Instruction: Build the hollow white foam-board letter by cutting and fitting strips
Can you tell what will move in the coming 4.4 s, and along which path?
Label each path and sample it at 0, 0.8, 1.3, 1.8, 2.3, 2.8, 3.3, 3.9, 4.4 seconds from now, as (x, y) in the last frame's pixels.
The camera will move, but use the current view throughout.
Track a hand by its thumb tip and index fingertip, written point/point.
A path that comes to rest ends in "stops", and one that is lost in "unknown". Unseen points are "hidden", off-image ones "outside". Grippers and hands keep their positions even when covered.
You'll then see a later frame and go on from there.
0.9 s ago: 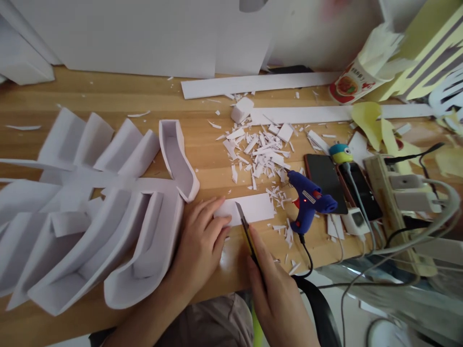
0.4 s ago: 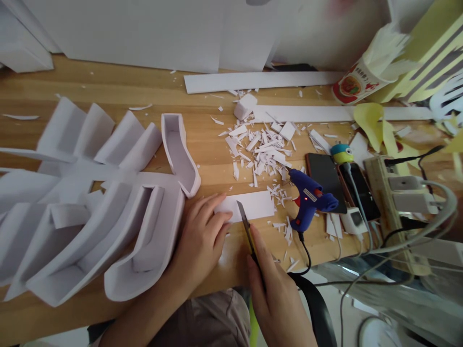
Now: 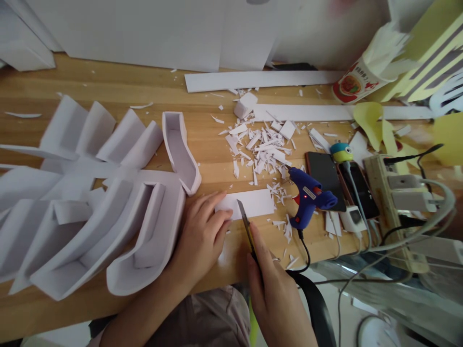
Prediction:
yellow utility knife: (251, 241) (243, 226) (242, 222) (243, 230) (253, 267) (248, 238) (246, 233) (245, 230) (250, 252)
left hand: (226, 217)/(232, 218) (224, 217)/(221, 192) (224, 216)/(223, 198) (225, 216)/(224, 199) (225, 215)/(224, 199) (223, 214)/(223, 198) (223, 216)/(223, 199) (223, 216)/(222, 198) (224, 219)/(224, 201)
right hand: (255, 260)/(251, 225) (253, 271)/(249, 227) (250, 270)/(243, 226) (255, 283)/(246, 236) (264, 301)/(259, 256) (248, 256)/(248, 220) (245, 248)/(245, 212) (247, 250)/(245, 215) (258, 286)/(253, 243)

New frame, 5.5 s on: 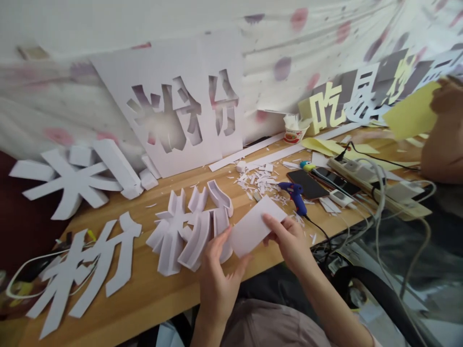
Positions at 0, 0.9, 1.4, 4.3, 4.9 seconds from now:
white foam-board strip piece: (257, 227) (219, 280) (213, 302) hidden hidden
left hand: (247, 252)/(225, 232) (217, 304)/(195, 274) (233, 301)/(239, 284) (193, 217)/(192, 217) (189, 218)/(188, 224)
right hand: (265, 214)/(261, 227) (222, 277)/(216, 280) (219, 330)/(217, 331) (214, 220)/(208, 213) (192, 224)/(193, 228)

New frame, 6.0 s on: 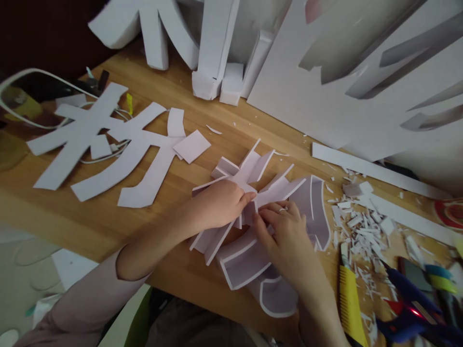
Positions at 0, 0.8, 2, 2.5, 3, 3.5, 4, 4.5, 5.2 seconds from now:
yellow utility knife: (349, 299) (349, 299) (349, 299) (347, 280) (346, 291) (295, 334) (287, 334) (323, 341) outside
white foam-board strip piece: (250, 211) (251, 212) (287, 219) (327, 322) outside outside outside outside outside
left hand: (257, 191)/(237, 209) (253, 188)/(237, 208) (257, 192)/(249, 209) (350, 319)/(301, 321) outside/(319, 342) (338, 320)/outside outside outside outside/(336, 317)
right hand: (255, 215)/(256, 231) (257, 212)/(261, 233) (313, 222)/(305, 247) (395, 303)/(367, 291) outside/(396, 315) outside outside outside outside

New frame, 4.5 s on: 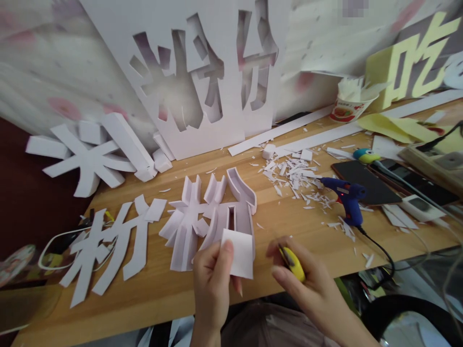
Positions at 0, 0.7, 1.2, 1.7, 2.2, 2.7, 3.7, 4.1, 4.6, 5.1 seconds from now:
yellow utility knife: (292, 262) (282, 300) (308, 274) (279, 276) (253, 279) (253, 279) (254, 287) (255, 279) (258, 279) (262, 269)
white foam-board strip piece: (238, 254) (239, 262) (236, 273) (229, 264) (222, 256) (227, 259) (228, 266) (234, 273) (237, 284) (243, 278)
left hand: (232, 237)/(236, 272) (257, 257)/(250, 236) (252, 267)/(255, 267) (262, 286)/(243, 265) (251, 285)/(234, 260) (257, 277)/(240, 266) (261, 289)/(242, 261) (267, 288)/(249, 255) (271, 301)/(239, 243) (253, 286)/(246, 244)
right hand: (267, 263)/(266, 259) (257, 289)/(251, 279) (278, 270)/(282, 279) unknown

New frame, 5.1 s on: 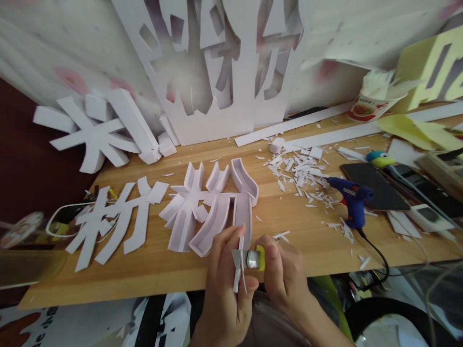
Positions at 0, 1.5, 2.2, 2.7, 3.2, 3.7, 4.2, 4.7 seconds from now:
yellow utility knife: (257, 258) (248, 264) (265, 243) (257, 266) (259, 262) (263, 253) (265, 266) (272, 256)
white foam-board strip piece: (239, 263) (240, 245) (241, 257) (246, 247) (248, 246) (249, 246) (255, 247) (255, 257)
left hand: (248, 272)/(245, 233) (243, 254)/(251, 268) (247, 259)/(260, 268) (253, 253)/(261, 268) (254, 252)/(262, 261) (250, 257)/(262, 267) (255, 259)/(268, 264) (252, 265)/(267, 274)
right hand: (267, 244)/(254, 261) (256, 249)/(249, 263) (276, 235)/(266, 248) (263, 248)/(255, 264) (270, 245)/(258, 261) (274, 234)/(265, 250) (273, 247)/(268, 270) (286, 235)/(272, 251)

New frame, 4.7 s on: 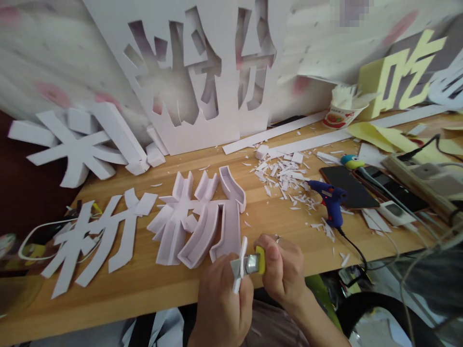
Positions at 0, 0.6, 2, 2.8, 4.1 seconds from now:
yellow utility knife: (256, 261) (253, 265) (254, 245) (270, 242) (246, 275)
white foam-board strip piece: (240, 263) (237, 262) (235, 263) (232, 257) (235, 255)
left hand: (237, 272)/(252, 279) (236, 270)/(252, 276) (240, 264)/(251, 273) (240, 268)/(240, 258) (235, 263)/(244, 273)
right hand: (267, 239)/(257, 256) (260, 247)/(255, 268) (262, 231)/(254, 249) (277, 226)/(263, 248) (249, 255)/(248, 277)

